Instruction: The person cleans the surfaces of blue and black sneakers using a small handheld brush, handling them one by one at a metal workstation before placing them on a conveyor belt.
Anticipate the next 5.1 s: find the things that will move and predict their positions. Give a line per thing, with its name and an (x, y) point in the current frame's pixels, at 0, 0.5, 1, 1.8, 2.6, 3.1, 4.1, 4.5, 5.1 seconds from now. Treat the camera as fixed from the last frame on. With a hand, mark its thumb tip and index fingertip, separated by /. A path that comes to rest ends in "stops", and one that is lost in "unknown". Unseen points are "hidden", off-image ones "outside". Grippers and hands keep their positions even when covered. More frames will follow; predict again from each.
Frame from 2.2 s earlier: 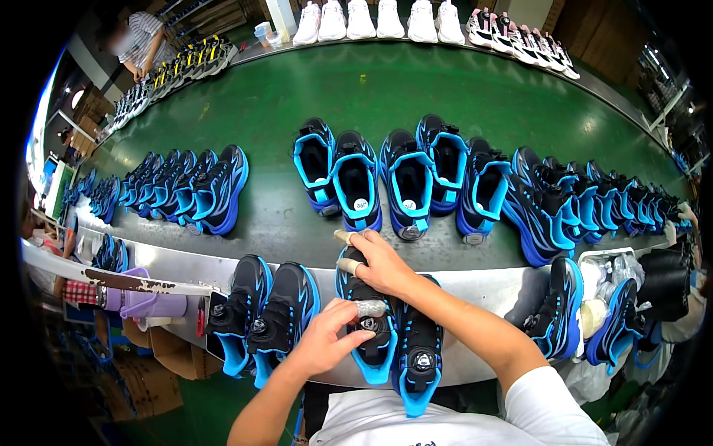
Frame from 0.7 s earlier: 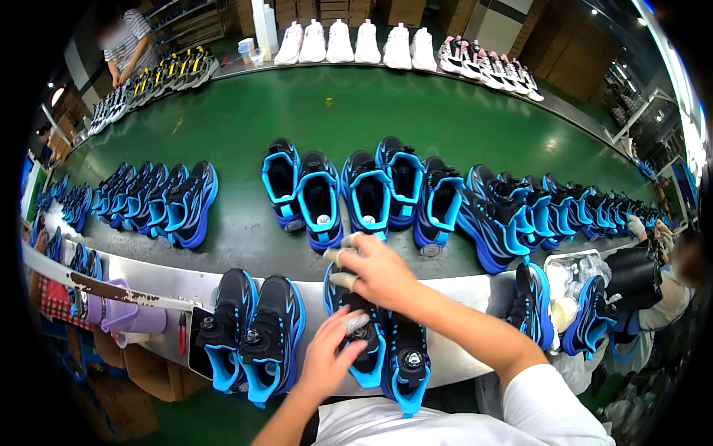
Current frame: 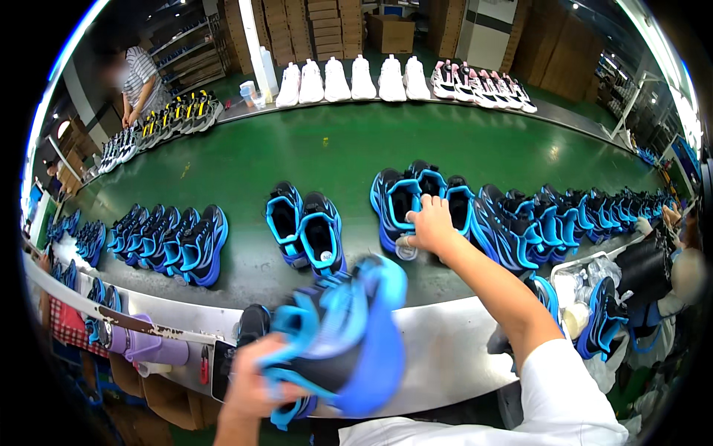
black and blue sneaker: (310, 329) (206, 223) (225, 251) stops
black and blue sneaker: (362, 340) (248, 228) (265, 250) stops
black and blue sneaker: (286, 223) (300, 249) (353, 354) (361, 350) (350, 347) (361, 353) (366, 350) stops
black and blue sneaker: (322, 232) (349, 257) (408, 365) (416, 371) (422, 374) (424, 378) (438, 384) (443, 376) (447, 369)
black and blue sneaker: (396, 210) (377, 226) stops
black and blue sneaker: (427, 192) (410, 212) stops
black and blue sneaker: (459, 212) (438, 232) stops
left hand: (313, 391)/(299, 351) (238, 261)/(233, 246) (374, 375)/(358, 339) (370, 385)/(375, 375) (375, 368)/(376, 346) (375, 371)/(374, 357) (407, 398)/(399, 405) (430, 403)/(433, 406) (438, 399)/(443, 400)
right hand: (399, 240)/(405, 216) (322, 268)/(330, 258) (415, 422)/(401, 407) (416, 400)/(399, 381) (402, 388)/(392, 373) (413, 394)/(405, 375) (432, 397)/(415, 390) (438, 399)/(425, 386) (434, 391)/(415, 370)

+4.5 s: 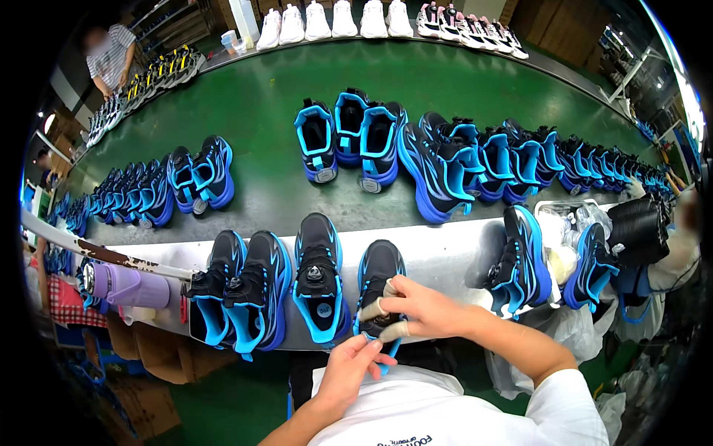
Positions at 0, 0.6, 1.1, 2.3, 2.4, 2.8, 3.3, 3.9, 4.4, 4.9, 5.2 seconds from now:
black and blue sneaker: (320, 279) (320, 279) (320, 279) (360, 290) (360, 288) (365, 288) (362, 293) (369, 279) (375, 278) (382, 274) (382, 274)
black and blue sneaker: (381, 301) (389, 295) (399, 291) (423, 298) (423, 298) (423, 298) (423, 298) (423, 298) (423, 298) (457, 283) (462, 292)
left hand: (379, 341)/(384, 346) (391, 338)/(398, 341) (395, 338)/(403, 341) (379, 287)/(365, 269) (376, 294)/(366, 279) (379, 290)/(370, 269) (371, 295)/(367, 278) (370, 308)/(384, 304) (378, 308)/(394, 304) (434, 338)/(443, 339) (437, 335)/(448, 336)
right hand: (386, 336)/(371, 317) (384, 326)/(363, 300) (395, 328)/(368, 311) (329, 245)/(323, 220) (329, 245)/(323, 220) (335, 243)/(327, 222) (332, 246)/(322, 223) (382, 293)/(360, 278) (380, 298)/(372, 277) (448, 322)/(428, 304) (447, 321)/(434, 302)

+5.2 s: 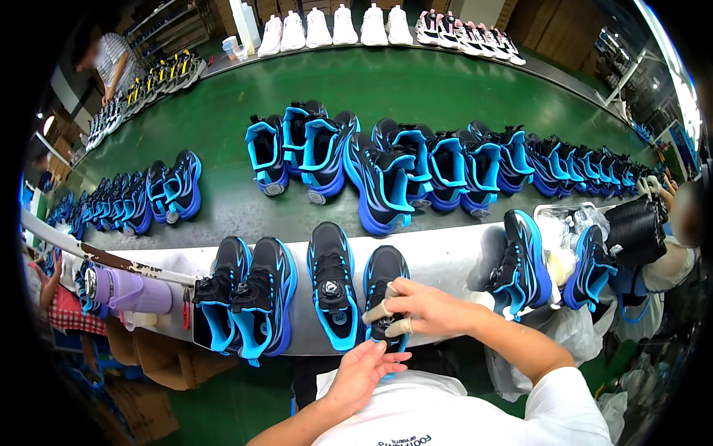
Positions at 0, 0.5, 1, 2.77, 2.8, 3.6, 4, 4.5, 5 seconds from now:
black and blue sneaker: (333, 285) (333, 285) (333, 285) (164, 152) (176, 154) (190, 162) stops
black and blue sneaker: (387, 303) (403, 308) (412, 306) (202, 168) (209, 169) (215, 170) stops
black and blue sneaker: (267, 154) (267, 154) (267, 154) (267, 154) (267, 154) (255, 158) (360, 285) (370, 307) (363, 313)
black and blue sneaker: (300, 138) (300, 138) (300, 138) (300, 138) (300, 138) (292, 139) (403, 263) (426, 285) (413, 288)
black and blue sneaker: (380, 186) (380, 186) (380, 186) (395, 140) (398, 148) stops
left hand: (381, 342)/(395, 344) (380, 328)/(368, 327) (406, 321)/(391, 307) (192, 177)/(189, 150) (195, 178)/(192, 152) (273, 173)/(268, 166) (385, 366)/(387, 345) (366, 321)/(371, 297) (353, 342)/(365, 332)
right hand: (390, 329)/(376, 310) (402, 321)/(404, 271) (392, 333)/(389, 287) (408, 163)/(389, 142) (382, 168)/(363, 143) (295, 171)/(283, 145) (435, 330)/(412, 315) (429, 291)/(422, 263) (430, 314)/(411, 295)

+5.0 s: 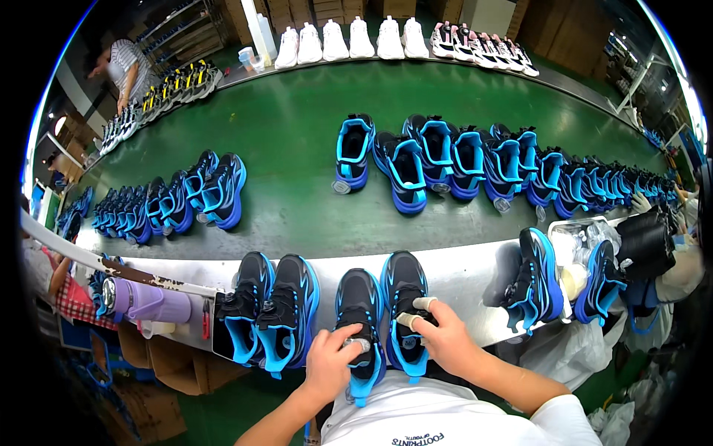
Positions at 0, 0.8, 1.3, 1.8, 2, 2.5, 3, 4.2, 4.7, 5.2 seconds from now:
black and blue sneaker: (360, 331) (360, 324) (363, 316) (368, 325) (369, 326) (370, 326) (370, 326) (375, 333) stops
left hand: (349, 358)/(361, 349) (369, 338)/(370, 333) (367, 347)/(378, 336) (379, 344)/(381, 325) (379, 344)/(380, 323) (396, 354)/(399, 346) (419, 343)/(428, 341) (386, 347)/(380, 328) stops
right hand: (424, 336)/(405, 318) (405, 335)/(389, 318) (407, 323)/(402, 309) (414, 330)/(403, 313) (420, 332)/(412, 314) (420, 333)/(415, 313) (422, 331)/(408, 314) (341, 282)/(331, 260) (344, 275)/(328, 257) (344, 275)/(327, 258)

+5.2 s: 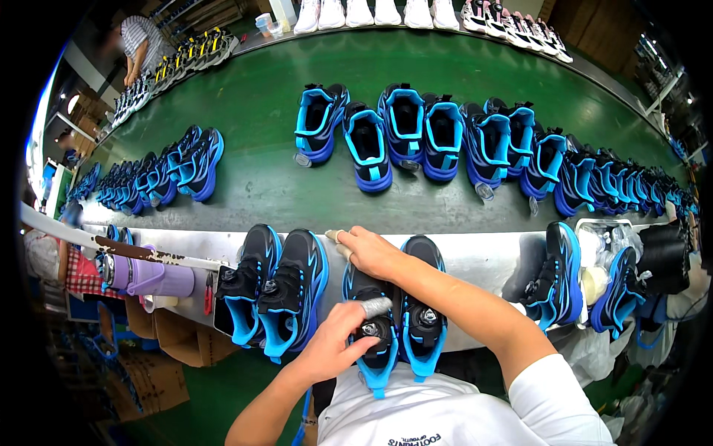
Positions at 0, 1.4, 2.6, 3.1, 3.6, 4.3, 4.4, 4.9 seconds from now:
black and blue sneaker: (371, 321) (367, 317) (375, 308) (190, 153) (199, 174) stops
black and blue sneaker: (423, 308) (423, 308) (424, 303) (226, 134) (222, 155) stops
black and blue sneaker: (319, 124) (319, 124) (319, 124) (319, 124) (263, 129) (369, 313) (378, 312) (379, 311)
black and blue sneaker: (367, 147) (367, 147) (367, 147) (367, 147) (333, 178) (424, 316) (430, 315) (433, 313)
black and blue sneaker: (402, 126) (402, 126) (373, 124) (376, 116) (368, 131) stops
black and blue sneaker: (442, 137) (442, 137) (408, 135) (422, 120) (417, 137) stops
left hand: (380, 342)/(380, 312) (365, 352)/(377, 351) (407, 344)/(409, 339) (218, 155)/(221, 163) (288, 158)/(284, 152) (371, 342)/(350, 317) (383, 329)/(378, 298) (370, 338)/(385, 327)
right hand: (348, 254)/(331, 235) (375, 337)/(372, 323) (354, 167)/(372, 149) (382, 143)/(382, 124) (370, 214)/(354, 177) (454, 332)/(451, 292) (442, 321)/(431, 292) (452, 339)/(432, 318)

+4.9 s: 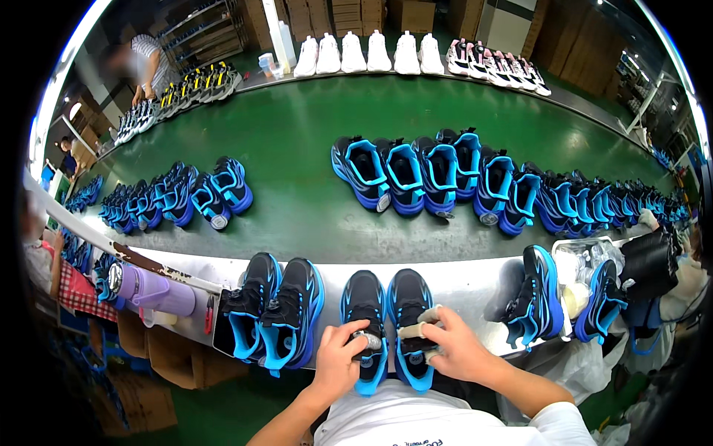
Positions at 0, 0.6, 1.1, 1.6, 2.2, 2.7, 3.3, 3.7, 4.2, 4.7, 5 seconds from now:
black and blue sneaker: (363, 329) (371, 326) (370, 330) (373, 330) (373, 333) (376, 333) (381, 327) (382, 329) (382, 329) (382, 329) (387, 337)
black and blue sneaker: (411, 328) (418, 325) (417, 331) (418, 330) (419, 333) (423, 333) (425, 330) (420, 328) (422, 329) (426, 329) (434, 335)
left hand: (356, 354)/(369, 343) (385, 350)/(384, 339) (390, 343)/(387, 331) (400, 343)/(394, 333) (395, 352)/(387, 333) (392, 348)/(385, 329) (399, 360)/(399, 348) (425, 363)/(434, 366) (427, 365)/(437, 368) (409, 388)/(409, 380) (390, 356)/(393, 331)
right hand: (430, 352)/(410, 332) (420, 349)/(413, 338) (427, 351)/(411, 338) (424, 348)/(418, 332) (428, 350)/(419, 331) (431, 356)/(422, 339) (428, 357)/(428, 340) (424, 352)/(417, 338) (435, 347)/(427, 334) (429, 346)/(427, 323) (366, 291)/(369, 267)

